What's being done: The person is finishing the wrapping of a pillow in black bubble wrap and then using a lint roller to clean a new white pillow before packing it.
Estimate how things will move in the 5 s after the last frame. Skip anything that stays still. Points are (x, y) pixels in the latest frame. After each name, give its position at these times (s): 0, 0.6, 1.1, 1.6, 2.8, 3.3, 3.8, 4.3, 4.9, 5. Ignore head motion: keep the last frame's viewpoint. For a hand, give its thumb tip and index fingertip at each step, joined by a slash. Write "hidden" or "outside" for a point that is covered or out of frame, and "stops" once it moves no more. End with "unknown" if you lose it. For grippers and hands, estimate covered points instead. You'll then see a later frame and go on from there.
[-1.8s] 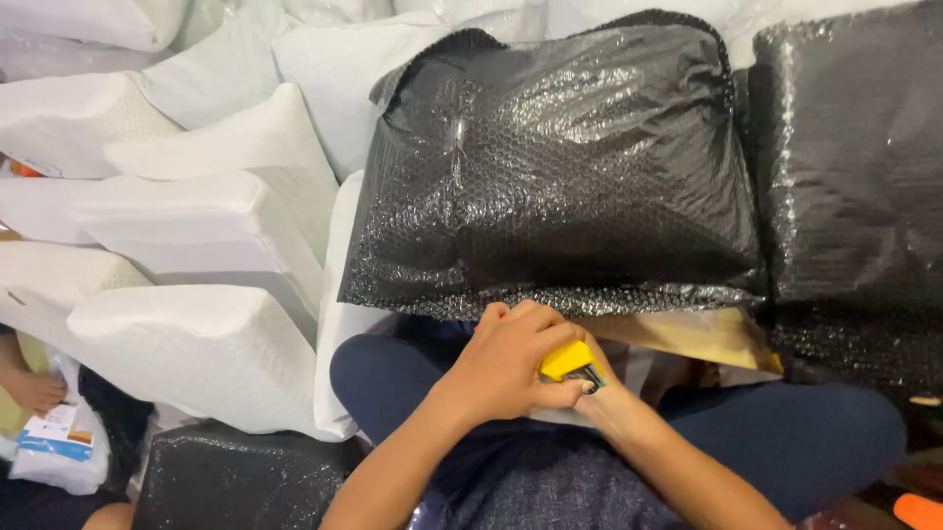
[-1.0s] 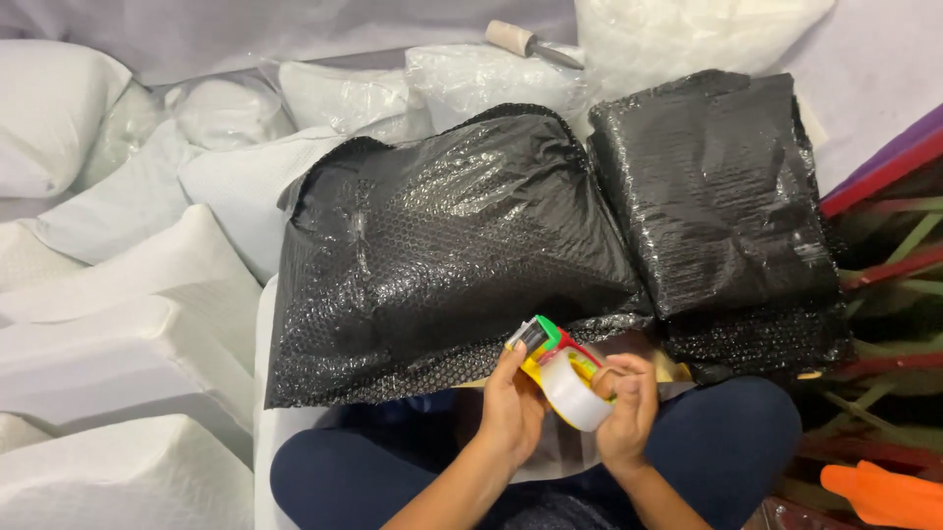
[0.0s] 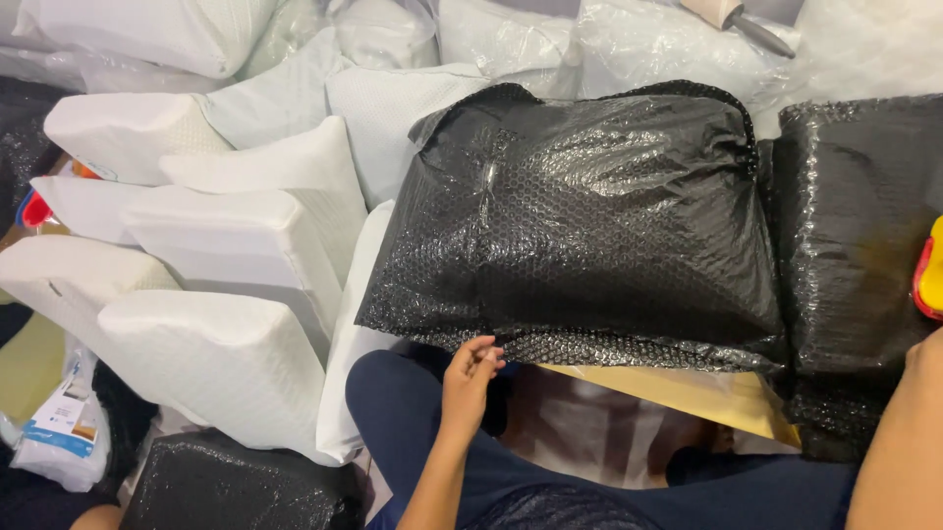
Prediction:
yellow and red tape dispenser: (931, 269) hidden hidden hidden hidden hidden hidden hidden (914, 280) (914, 280)
small strip of clear tape: hidden (574, 339) (562, 350) (565, 355) (508, 385) (506, 390) (559, 383) (582, 339) (593, 323) (594, 315)
left hand: (490, 359)/(494, 341) (576, 350)/(568, 310) (562, 344)/(568, 341) (558, 353)/(562, 353) (499, 379)/(508, 385) (491, 396)/(495, 396) (500, 387)/(487, 347) (513, 341)/(522, 327) (524, 327)/(517, 316) (519, 326)/(520, 311)
right hand: (942, 326)/(911, 329) (584, 336)/(615, 296) (568, 345)/(589, 306) (571, 370)/(571, 310) (514, 386)/(508, 395) (516, 416)/(526, 372) (558, 395)/(560, 384) (595, 343)/(579, 335) (605, 322)/(601, 321) (609, 315)/(602, 313)

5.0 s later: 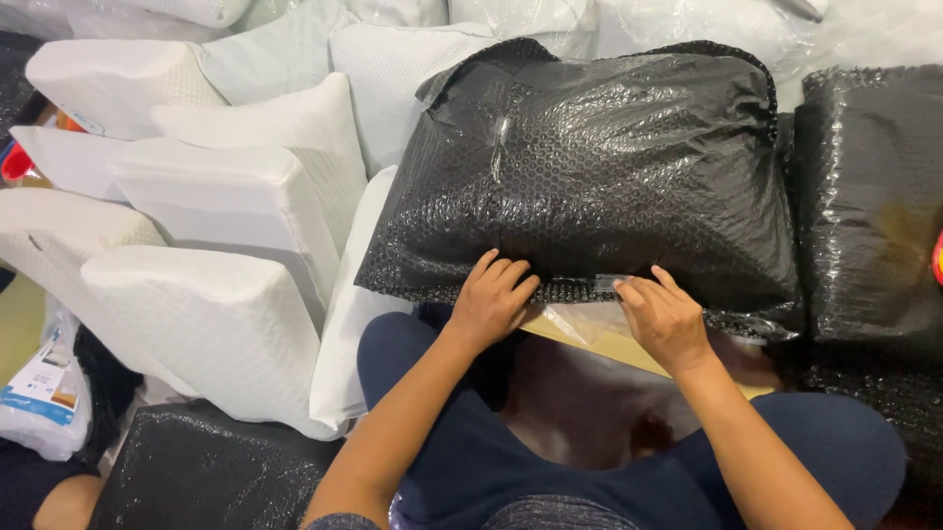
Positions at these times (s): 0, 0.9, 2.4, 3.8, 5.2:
pillow wrapped in black bubble wrap: (586, 188) (590, 177) (572, 174) stops
small strip of clear tape: (610, 283) (617, 265) (632, 250) (579, 268) (583, 255)
left hand: (531, 294)/(534, 278) (551, 277)/(555, 266) (560, 258)/(552, 255) (556, 253)/(546, 257) (575, 248)/(545, 224)
right hand: (625, 284)/(619, 280) (626, 266)/(630, 258) (620, 265)/(643, 248) (583, 265)/(587, 264) (583, 256)/(617, 250)

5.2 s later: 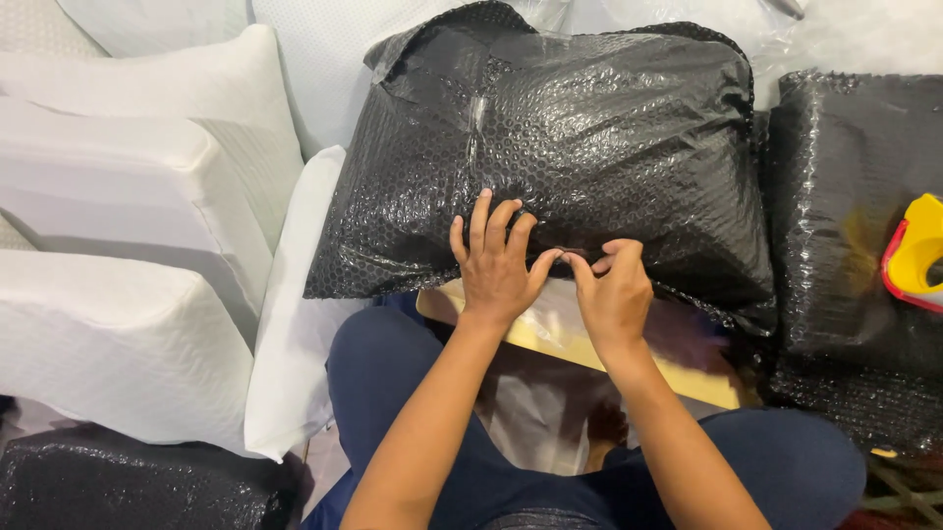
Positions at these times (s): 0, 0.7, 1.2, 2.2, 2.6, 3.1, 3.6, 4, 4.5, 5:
pillow wrapped in black bubble wrap: (548, 159) (564, 169) (586, 166) (647, 174) (640, 182) (635, 187) (603, 191) (607, 190) (593, 206) (597, 179)
left hand: (561, 250)/(531, 223) (563, 254)/(535, 225) (567, 262)/(539, 217) (614, 296)/(643, 250) (756, 358)/(760, 316) (756, 345)/(745, 325) (751, 341)/(759, 313) (749, 340)/(761, 322) (727, 379)/(764, 347) (441, 179)/(410, 135)
right hand: (568, 257)/(605, 253) (579, 272)/(619, 257) (696, 324)/(733, 296) (807, 357)/(791, 351) (795, 353)/(804, 340) (784, 346)/(785, 339) (720, 300)/(738, 297) (731, 310)/(738, 310) (897, 317)/(911, 300) (703, 275)/(730, 235)

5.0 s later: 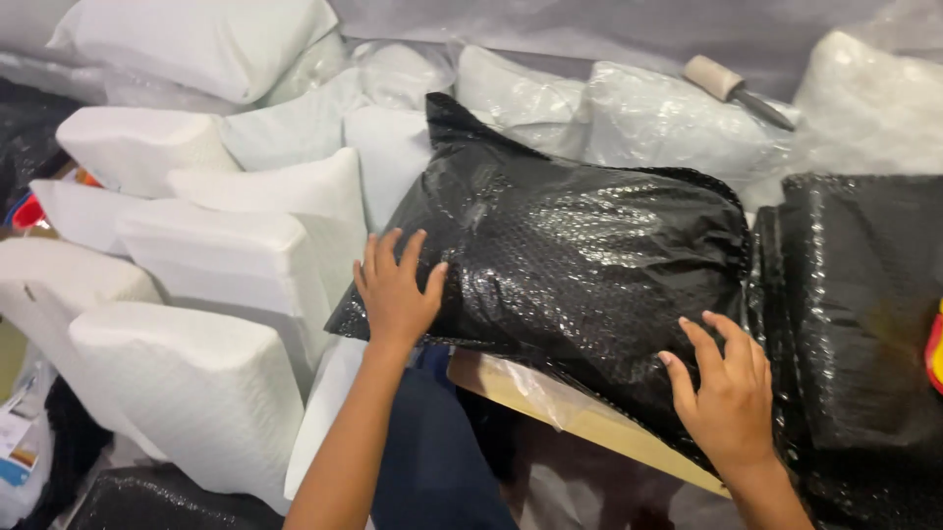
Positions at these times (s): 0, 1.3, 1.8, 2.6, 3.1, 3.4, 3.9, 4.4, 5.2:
pillow wrapped in black bubble wrap: (567, 272) (479, 241) (480, 238) (489, 243) (489, 244) (492, 246) (504, 246) (516, 255) (514, 247)
left hand: (442, 269)/(419, 235) (381, 184)/(366, 155) (376, 187)/(376, 184) (390, 214)/(376, 202) (396, 219)/(398, 216) (378, 211)/(391, 211) (410, 216)/(414, 223) (417, 225)/(419, 225) (377, 207)/(396, 214)
right hand: (668, 358)/(687, 323) (403, 161)/(400, 160) (401, 177)/(397, 177) (400, 186)/(398, 188) (396, 191)/(391, 195) (402, 197)/(398, 203) (406, 208)/(407, 211) (402, 227)/(407, 227) (394, 237)/(393, 227)

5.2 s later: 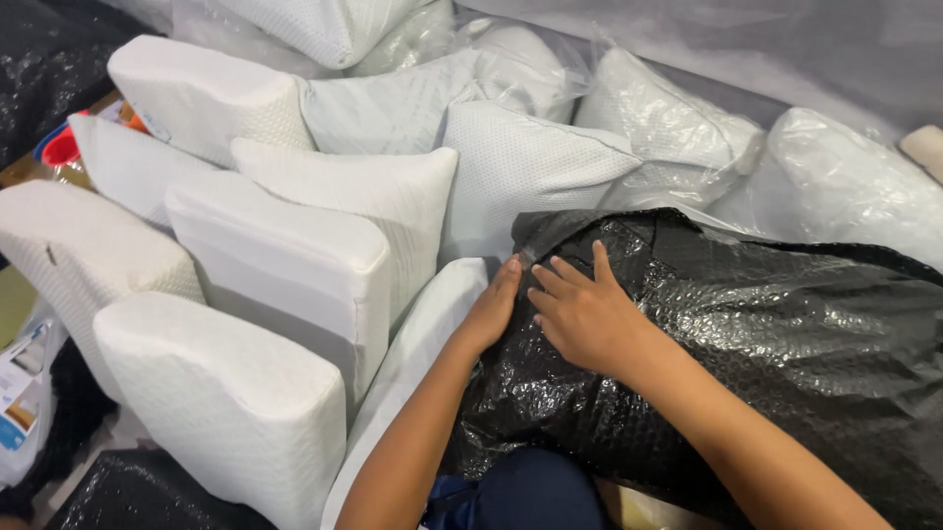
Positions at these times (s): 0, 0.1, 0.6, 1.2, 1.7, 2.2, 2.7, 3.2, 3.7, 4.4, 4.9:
pillow wrapped in black bubble wrap: (707, 361) (716, 369) (757, 394) (837, 421) (861, 452) outside (893, 473) (865, 467) outside outside outside
left hand: (512, 258)/(516, 257) (515, 259)/(519, 258) (530, 273)/(532, 265) (593, 432)/(562, 327) (588, 413)/(571, 335) outside outside outside outside outside outside
right hand: (542, 312)/(534, 291) (576, 344)/(560, 312) outside/(847, 478) outside outside outside outside outside outside outside outside

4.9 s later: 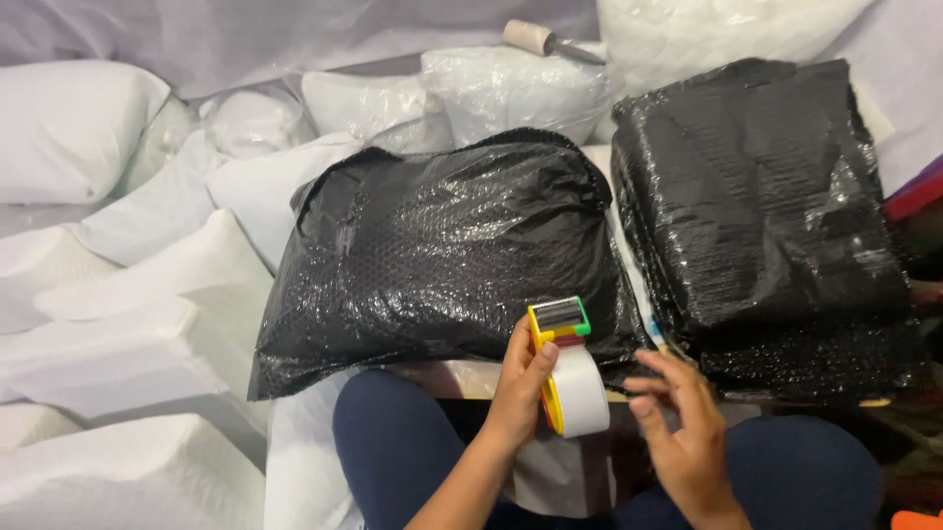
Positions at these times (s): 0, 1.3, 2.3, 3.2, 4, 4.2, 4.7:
yellow and red tape dispenser: (569, 375) (529, 447) (539, 457) (531, 420) (603, 358) (670, 349) (832, 213)
left hand: (553, 349)/(554, 312) (536, 426)/(549, 400) (555, 424)/(561, 423) (551, 420)/(546, 399) (566, 311)/(594, 304) (625, 291)/(658, 289) (555, 327)/(551, 295)
right hand: (630, 404)/(645, 357) (558, 394)/(567, 400) (575, 401)/(578, 410) (552, 394)/(554, 394) (663, 401)/(647, 366) (758, 385)/(735, 359) outside/(910, 214)

